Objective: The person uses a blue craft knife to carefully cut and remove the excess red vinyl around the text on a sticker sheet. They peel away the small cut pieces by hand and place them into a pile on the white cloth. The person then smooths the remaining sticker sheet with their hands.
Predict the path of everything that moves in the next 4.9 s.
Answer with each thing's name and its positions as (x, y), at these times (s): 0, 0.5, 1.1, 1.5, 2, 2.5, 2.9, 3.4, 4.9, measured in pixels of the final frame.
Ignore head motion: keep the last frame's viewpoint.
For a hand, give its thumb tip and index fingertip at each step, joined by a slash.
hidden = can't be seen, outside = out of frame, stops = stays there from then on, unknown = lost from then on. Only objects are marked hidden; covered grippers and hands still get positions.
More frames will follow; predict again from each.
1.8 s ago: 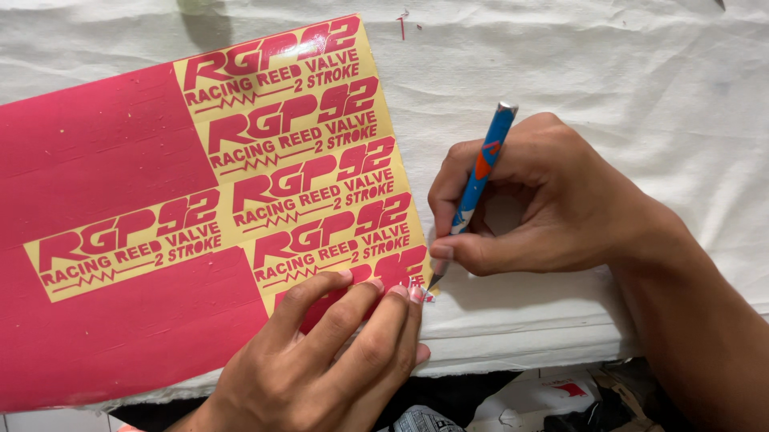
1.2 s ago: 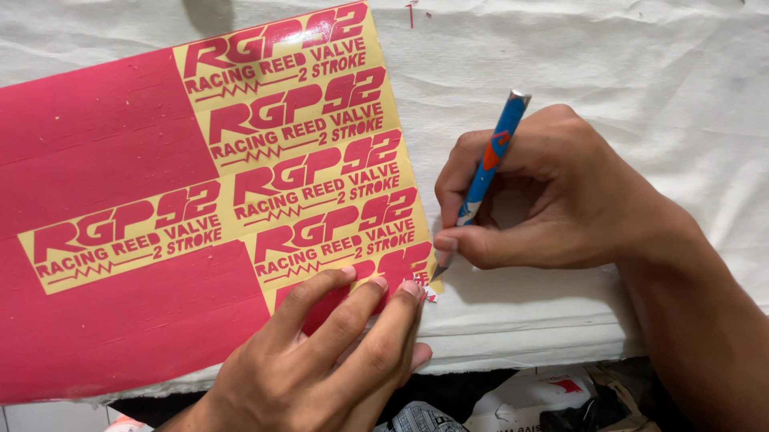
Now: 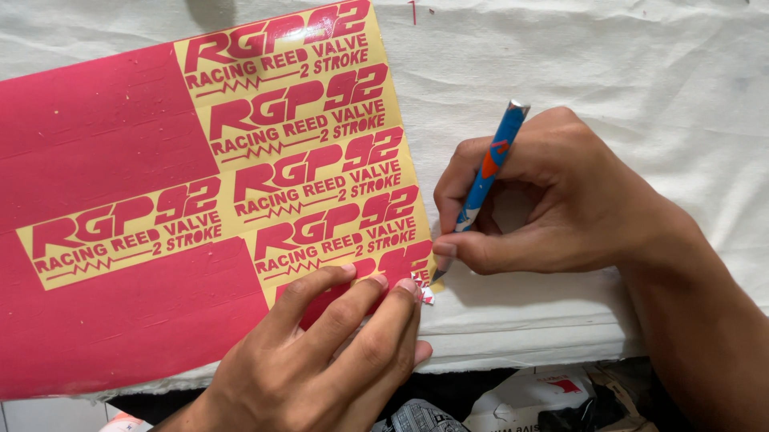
strip of excess red vinyl with white underside: (425, 294) (422, 293) (418, 295) (413, 296) (413, 293) (409, 295) (406, 295) (398, 297) (394, 296)
left hand: (434, 349)/(420, 305) (434, 349)/(419, 304) (432, 349)/(413, 305) (424, 351)/(405, 309) (424, 352)/(403, 306) (423, 347)/(396, 311) (419, 343)/(386, 307) (412, 332)/(376, 313) (385, 292)/(370, 304)
right hand: (432, 244)/(450, 231) (430, 251)/(449, 234) (433, 244)/(453, 230) (430, 235)/(454, 222) (421, 249)/(445, 233) (425, 239)/(450, 226) (422, 235)/(449, 221) (422, 232)/(449, 219) (413, 247)/(439, 243)

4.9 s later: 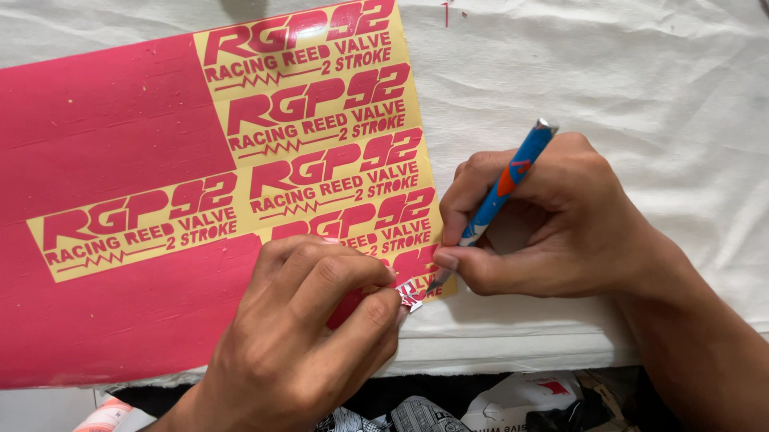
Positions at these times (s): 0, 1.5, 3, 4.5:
blue craft knife: (491, 204) (491, 184) (448, 147) (449, 154)
strip of excess red vinyl with white underside: (410, 296) (404, 296) (386, 313) (377, 304)
left hand: (402, 292)/(385, 303) (396, 290)/(377, 307) (380, 308)/(347, 308) (365, 287)/(331, 316)
right hand: (429, 247)/(456, 245) (425, 239)/(453, 219) (407, 203)/(431, 184) (398, 214)/(421, 203)

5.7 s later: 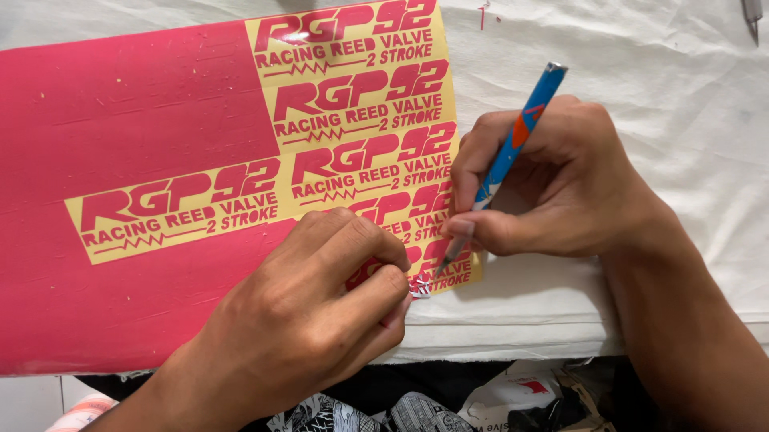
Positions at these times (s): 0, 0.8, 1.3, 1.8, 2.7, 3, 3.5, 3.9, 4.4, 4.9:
blue craft knife: (499, 169) (486, 182) (480, 191) (478, 196) (476, 197) (478, 196) (478, 200) (474, 210) (477, 205) (472, 184)
strip of excess red vinyl with white underside: (419, 286) (414, 287) (416, 286) (410, 288) (406, 288) (406, 288) (407, 288) (407, 286) (403, 287) (411, 290)
left hand: (412, 276)/(377, 298) (401, 276)/(377, 297) (395, 275)/(376, 297) (397, 276)/(372, 301) (396, 279)/(373, 301) (394, 277)/(372, 300) (393, 276)/(371, 301) (392, 275)/(370, 303) (390, 276)/(369, 301) (402, 296)/(387, 302)
right hand: (441, 228)/(463, 208) (433, 233)/(458, 227) (427, 238)/(453, 227) (427, 240)/(450, 234) (426, 242)/(451, 236) (423, 245)/(450, 237) (419, 254)/(447, 243) (415, 260)/(441, 248) (419, 254)/(446, 244) (420, 240)/(446, 225)

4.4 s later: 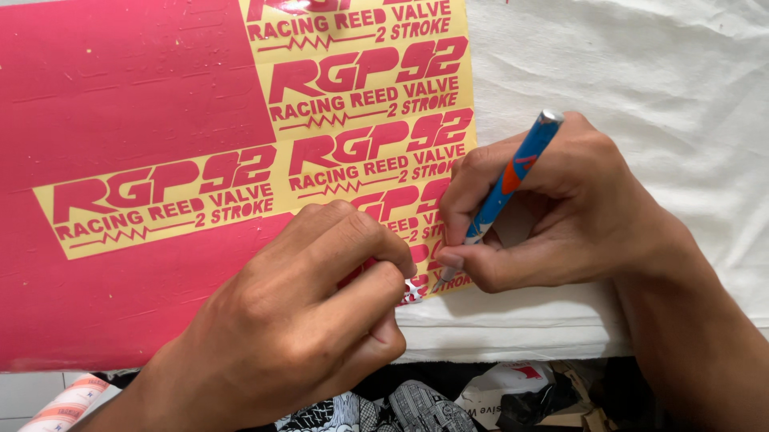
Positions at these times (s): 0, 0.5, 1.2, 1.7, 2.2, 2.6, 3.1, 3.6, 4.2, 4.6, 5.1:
blue craft knife: (495, 200) (491, 178) (491, 167) (491, 170) (491, 189) (486, 194) (492, 190) (487, 196) (484, 197) (482, 198) (489, 188)
strip of excess red vinyl with white underside: (412, 290) (420, 292) (401, 310) stops
left hand: (398, 278)/(375, 304) (410, 298)/(393, 304) (380, 299)/(353, 319) (382, 301)/(352, 322) (385, 298)/(352, 330) (386, 297)/(347, 332) (378, 291)/(346, 332) (381, 294)/(346, 332) (377, 291)/(346, 333) stops
right hand: (429, 252)/(459, 243) (431, 236)/(459, 221) (428, 222)/(457, 210) (431, 224)/(461, 211) (435, 251)/(452, 229) (425, 260)/(446, 241) (429, 248)/(454, 228) (426, 254)/(447, 235) (424, 255)/(450, 236) (425, 251)/(453, 235) (428, 244)/(450, 227)

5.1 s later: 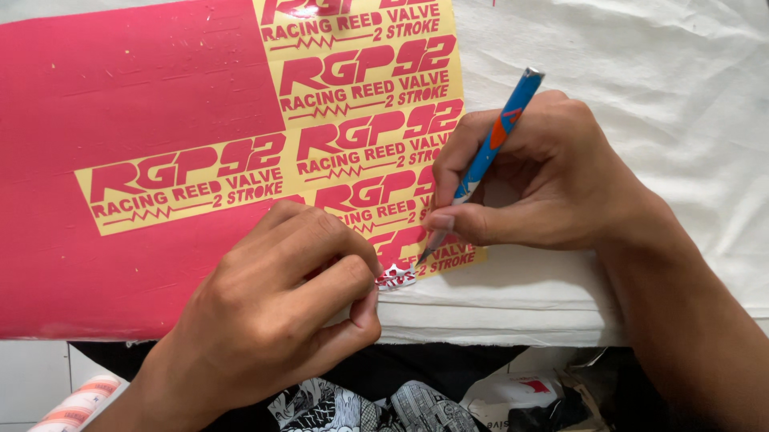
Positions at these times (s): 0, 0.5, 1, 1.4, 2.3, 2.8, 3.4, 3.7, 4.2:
blue craft knife: (477, 168) (480, 165) (500, 160) (467, 165) (488, 163) (470, 172) (482, 179) (476, 183) (484, 161)
strip of excess red vinyl with white underside: (396, 276) (394, 278) (389, 282) (390, 280) (366, 288) (360, 286) (349, 291) (345, 287) (341, 294)
left hand: (374, 265)/(346, 298) (370, 264)/(345, 300) (371, 272)/(338, 305) (361, 273)/(345, 286) (341, 288)/(311, 309) (328, 288)/(310, 302) (322, 295)/(291, 316) (314, 288)/(286, 314) (308, 295)/(279, 321)
right hand: (423, 221)/(443, 205) (421, 221)/(445, 205) (435, 216)/(459, 197) (420, 216)/(441, 206) (430, 213)/(452, 198) (408, 220)/(436, 210) (414, 221)/(438, 206) (410, 223)/(437, 214) (422, 198)/(450, 189)

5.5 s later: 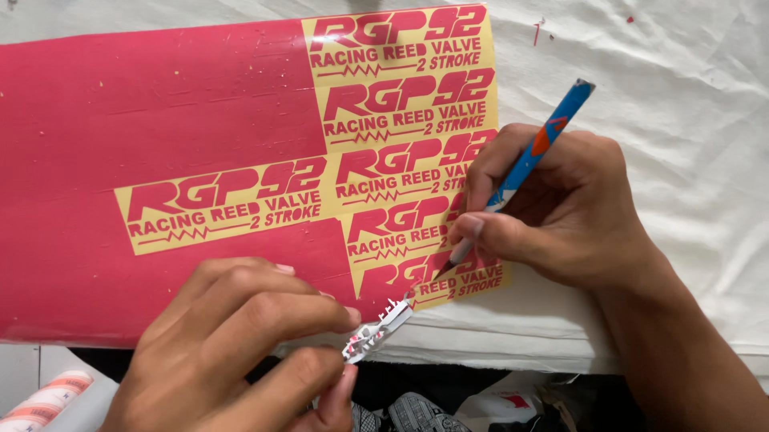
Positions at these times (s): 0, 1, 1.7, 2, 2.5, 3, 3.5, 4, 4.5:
blue craft knife: (512, 180) (497, 192) (471, 194) (473, 194) (478, 198) (466, 213) (464, 211) (458, 216) (466, 200)
strip of excess red vinyl with white underside: (376, 331) (350, 324) (335, 326) (329, 334) (320, 328) (310, 331) (297, 342) (274, 355) (218, 344)
left hand: (352, 350)/(324, 360) (309, 328)/(281, 357) (286, 337)/(256, 371) (280, 331)/(248, 362) (267, 334)/(234, 361) (257, 334)/(221, 367) (244, 351)/(204, 385) (217, 369)/(166, 398) (148, 357)/(138, 344)
right hand: (459, 219)/(475, 209) (445, 234)/(462, 222) (410, 233)/(436, 225) (416, 229)/(438, 225) (419, 236)/(441, 228) (408, 247)/(431, 236) (404, 250)/(425, 237) (398, 255)/(418, 240) (412, 237)/(434, 223)

